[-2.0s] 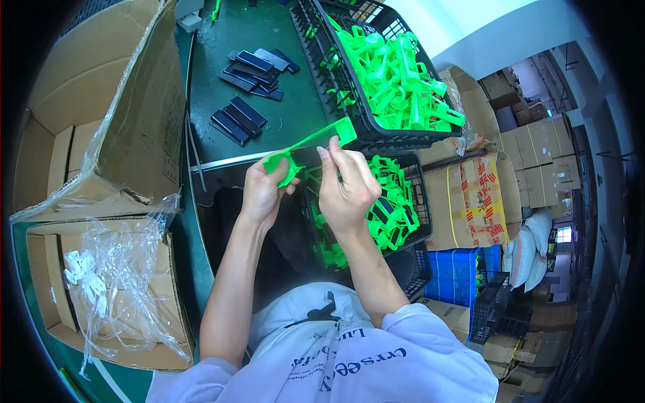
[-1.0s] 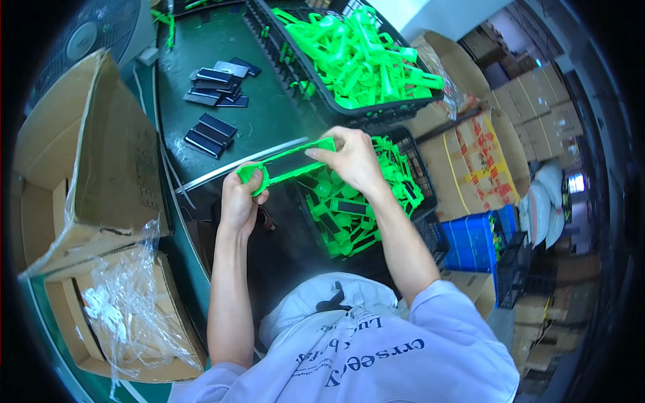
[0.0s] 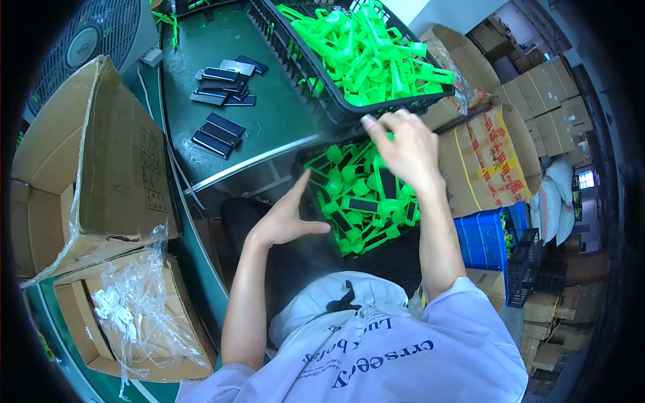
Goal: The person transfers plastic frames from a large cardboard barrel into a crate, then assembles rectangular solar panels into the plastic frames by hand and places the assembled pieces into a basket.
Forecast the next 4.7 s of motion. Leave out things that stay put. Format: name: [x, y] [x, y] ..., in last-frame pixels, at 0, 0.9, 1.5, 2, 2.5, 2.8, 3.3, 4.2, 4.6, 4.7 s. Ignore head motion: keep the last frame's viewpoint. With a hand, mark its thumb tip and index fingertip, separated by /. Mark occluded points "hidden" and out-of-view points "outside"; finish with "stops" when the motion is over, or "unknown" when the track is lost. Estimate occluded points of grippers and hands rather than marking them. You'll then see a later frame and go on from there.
green plastic frame: hidden [288, 154] [290, 159] [276, 140] [286, 150] [280, 152] [302, 163] [313, 167] stops
dark rectangular solar panel: [226, 125] [226, 125] [224, 127] [281, 130] [289, 148] [283, 150] [305, 160] [315, 167] stops
left hand: [324, 222]/[308, 170] [249, 156]/[265, 152] [273, 171]/[277, 164] [260, 161]/[268, 153] [268, 167]/[274, 156] [264, 164]/[269, 160] [278, 174]/[284, 165] [296, 171]/[292, 176] stops
right hand: [371, 117]/[385, 132] [325, 150]/[325, 142] [229, 119]/[220, 108] [279, 118]/[285, 101] [296, 137]/[303, 123] [304, 134]/[308, 125] [321, 153]/[332, 138] [330, 159]/[342, 156] stops

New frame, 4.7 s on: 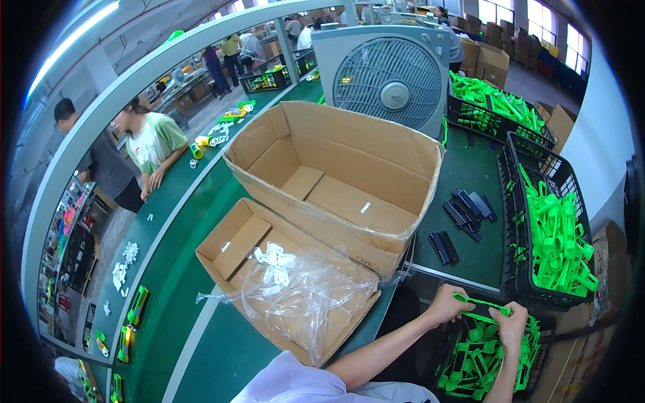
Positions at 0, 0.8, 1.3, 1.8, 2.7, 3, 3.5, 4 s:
green plastic frame: hidden hidden [544, 226] [487, 279] [474, 291] [473, 290] [470, 281] [469, 282]
dark rectangular solar panel: [447, 247] [447, 247] [447, 247] [447, 247] [448, 245] [449, 241] [479, 246] [460, 273]
left hand: [474, 306]/[468, 306] [455, 337]/[460, 314] [459, 327]/[463, 312] [464, 277]/[473, 282] [462, 291]/[468, 291] [462, 290]/[467, 291] [456, 283]/[463, 284] [455, 288]/[463, 284]
right hand: [493, 311]/[501, 316] [553, 247]/[559, 244] [543, 241]/[551, 243] [509, 280]/[506, 278] [450, 247]/[453, 242] [455, 240]/[457, 234] [486, 228]/[468, 238] [472, 269]/[474, 269]

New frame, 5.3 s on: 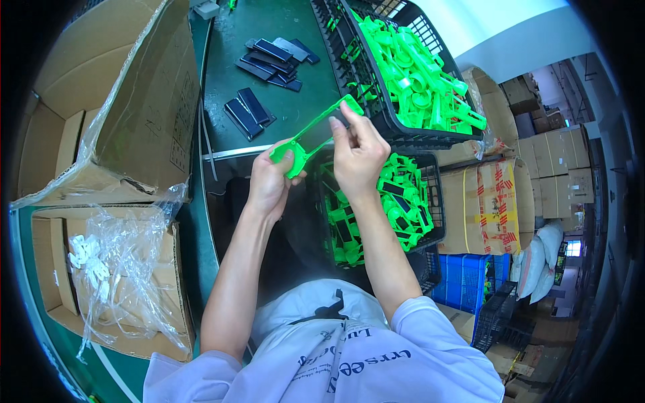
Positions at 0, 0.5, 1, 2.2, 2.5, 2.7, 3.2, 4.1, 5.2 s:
green plastic frame: [315, 136] [328, 157] [338, 170] hidden hidden hidden hidden hidden hidden
dark rectangular solar panel: [319, 135] [330, 155] [341, 171] hidden hidden hidden hidden hidden hidden
green plastic frame: hidden hidden hidden [432, 50] [316, 109] [304, 99] [314, 139] [315, 137] [310, 131]
dark rectangular solar panel: [254, 106] [254, 106] [254, 106] [254, 106] [254, 106] [254, 106] [252, 100] [265, 96] [319, 128]
left hand: [292, 149]/[300, 142] [299, 156]/[306, 156] [326, 171]/[318, 174] [322, 163]/[324, 161] [285, 137]/[309, 140] [288, 139]/[298, 136] [295, 154]/[297, 149] [296, 155]/[299, 148] [286, 146]/[294, 138]
right hand: [335, 122]/[342, 106] [355, 147]/[372, 130] [361, 168]/[377, 168] [418, 51]/[413, 48] [309, 111]/[298, 116] [296, 98]/[285, 90] [260, 109]/[267, 101] [272, 110]/[281, 104] [331, 124]/[342, 107]

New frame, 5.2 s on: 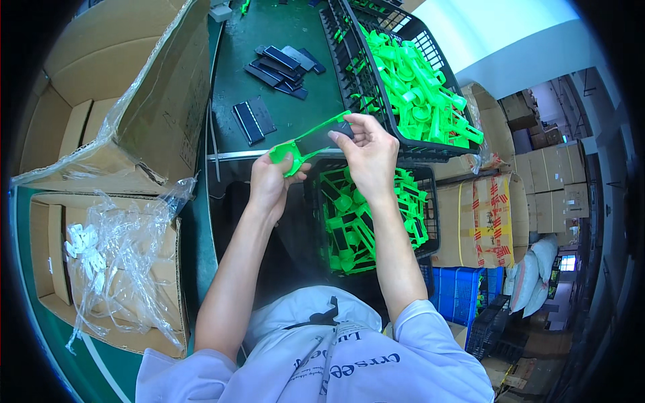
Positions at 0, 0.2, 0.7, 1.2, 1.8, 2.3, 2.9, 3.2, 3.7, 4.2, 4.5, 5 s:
green plastic frame: [313, 139] [314, 139] [318, 149] [315, 154] [346, 170] [346, 173] [360, 169] [348, 182] hidden hidden hidden hidden
dark rectangular solar panel: [324, 137] [318, 140] [325, 150] [334, 156] [328, 177] [322, 191] [328, 202] [364, 180] hidden hidden hidden hidden
green plastic frame: hidden hidden hidden hidden hidden hidden hidden hidden [385, 78] [423, 83] [339, 148] [317, 151]
left hand: [290, 153]/[297, 146] [291, 153]/[299, 149] [295, 158]/[297, 153] [297, 162]/[299, 156] [330, 170]/[323, 171] [333, 173]/[324, 176] [344, 175]/[331, 175] [341, 191]/[338, 186] [345, 218]/[336, 198] [330, 178]/[319, 161] [302, 152]/[302, 142] [299, 160]/[301, 156]
right hand: [334, 134]/[345, 118] [335, 135]/[347, 117] [343, 138]/[349, 137] [350, 147]/[364, 138] [367, 166]/[385, 171] [370, 169]/[389, 177] [381, 167]/[399, 178] [372, 152]/[368, 160] [397, 99]/[400, 89] [411, 75]/[419, 71] [348, 140]/[343, 134] [265, 126]/[280, 117]

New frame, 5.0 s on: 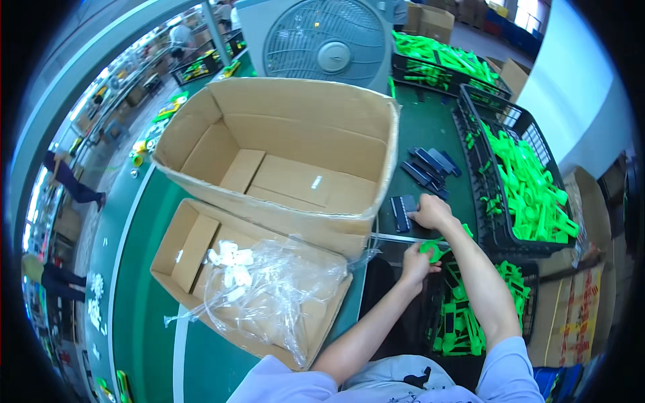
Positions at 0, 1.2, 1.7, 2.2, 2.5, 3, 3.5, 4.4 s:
green plastic frame: [446, 243] [457, 248] [457, 247] [454, 250] [457, 261] [452, 264] [450, 264] [461, 273]
dark rectangular solar panel: [411, 208] [467, 247] [461, 248] [460, 250] [464, 262] [461, 266] [458, 267] [472, 275]
left hand: [432, 248]/[433, 245] [440, 255]/[445, 248] [440, 254]/[446, 248] [436, 255]/[440, 251] [437, 259]/[442, 258] [446, 265]/[439, 265] [443, 267]/[436, 266] [452, 274]/[447, 275]
right hand: [409, 216]/[420, 210] [475, 241]/[482, 234] [464, 243]/[469, 241] [477, 249]/[480, 244] [474, 261]/[487, 262] [468, 267]/[480, 267] [464, 269]/[475, 268] [481, 266]/[481, 262]

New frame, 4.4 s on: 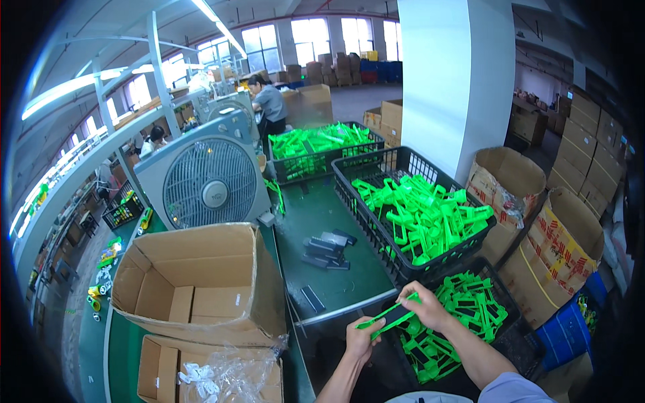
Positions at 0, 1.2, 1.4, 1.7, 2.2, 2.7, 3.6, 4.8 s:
green plastic frame: hidden [457, 205] [445, 210] [370, 307] stops
dark rectangular solar panel: [312, 298] [312, 298] [312, 298] [312, 298] [306, 295] [303, 295] hidden [322, 271]
left hand: [383, 321]/[380, 324] [400, 336]/[394, 321] [393, 322]/[388, 312] [337, 302]/[353, 300] [359, 314]/[359, 306] [362, 311]/[364, 307] [363, 310]/[363, 307] [361, 317]/[360, 308]
right hand: [401, 303]/[402, 300] [449, 216]/[451, 208] [448, 205]/[451, 203] [373, 302]/[369, 297] [311, 302]/[314, 293] [308, 301]/[311, 295] [310, 297]/[310, 293] [331, 272]/[327, 278]

